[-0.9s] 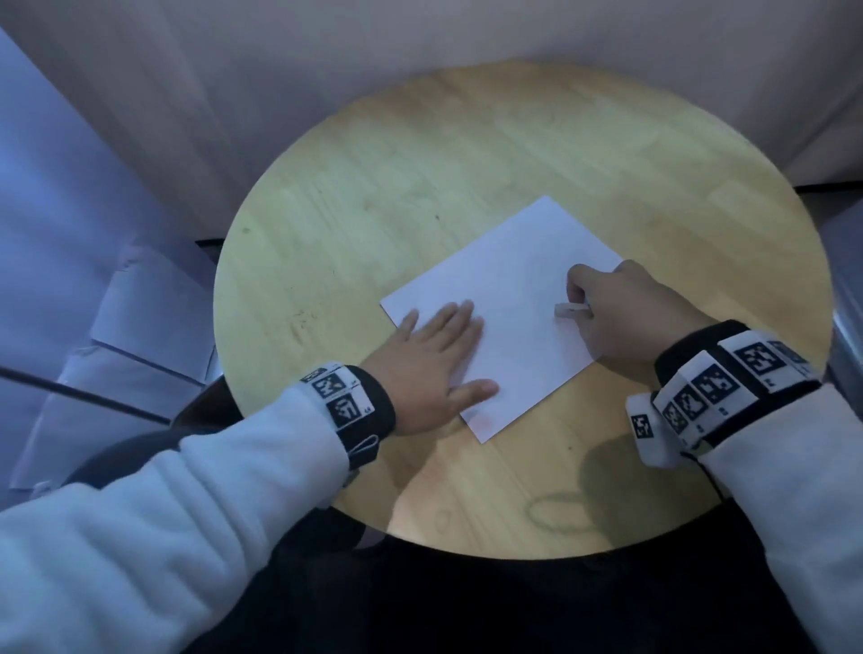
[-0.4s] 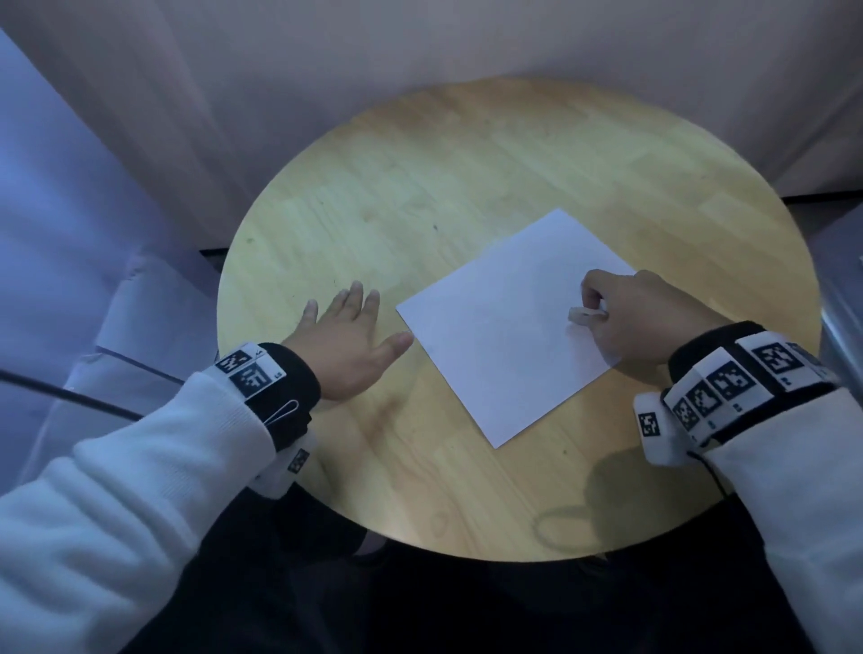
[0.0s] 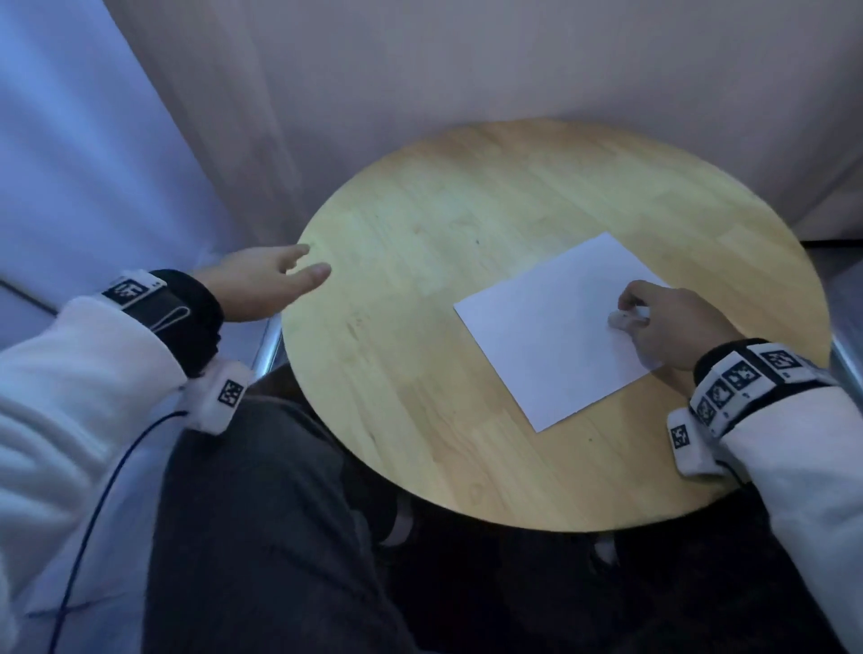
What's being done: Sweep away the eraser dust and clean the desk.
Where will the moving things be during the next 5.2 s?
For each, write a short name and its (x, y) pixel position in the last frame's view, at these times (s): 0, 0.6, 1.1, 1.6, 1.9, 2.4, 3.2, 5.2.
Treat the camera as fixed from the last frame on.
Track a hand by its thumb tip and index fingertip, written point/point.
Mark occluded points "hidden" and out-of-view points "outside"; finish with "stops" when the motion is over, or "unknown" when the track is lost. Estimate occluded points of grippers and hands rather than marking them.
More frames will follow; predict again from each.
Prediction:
small brown trash bin: (276, 383) (276, 383) (263, 382) (242, 368) (237, 383) (235, 371) (249, 374) (260, 382)
left hand: (335, 263)/(317, 247) (237, 419)/(223, 425) (229, 401)/(232, 423) (196, 380)/(205, 393) (202, 384)/(206, 395) (202, 379)/(210, 390) (210, 384)/(214, 395) (230, 399)/(220, 417)
right hand: (632, 316)/(627, 315) (449, 313)/(452, 284) (393, 308)/(416, 279) (364, 307)/(407, 268) (214, 360)/(235, 332) (224, 384)/(232, 352) (248, 359)/(248, 328) (265, 375)/(266, 368)

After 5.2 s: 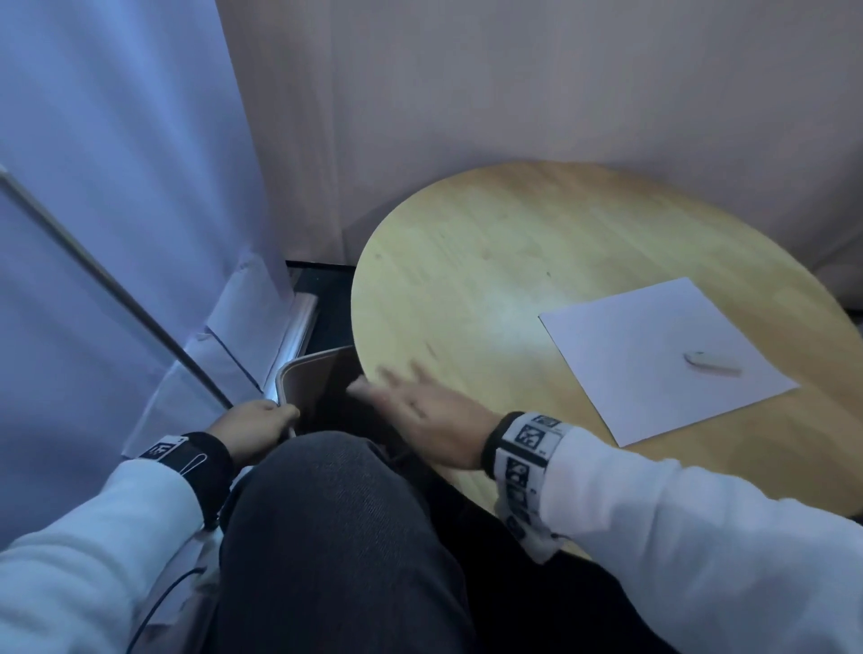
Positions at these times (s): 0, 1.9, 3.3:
white sheet of paper: (659, 359) (659, 359) (602, 400)
white stick eraser: (712, 361) (712, 361) (683, 380)
small brown trash bin: (332, 395) (313, 404) hidden
left hand: (293, 411)/(286, 430) (270, 438)/(248, 435) (561, 422)/(559, 345)
right hand: (381, 390)/(363, 382) (601, 319)/(588, 332) (676, 374)/(678, 379)

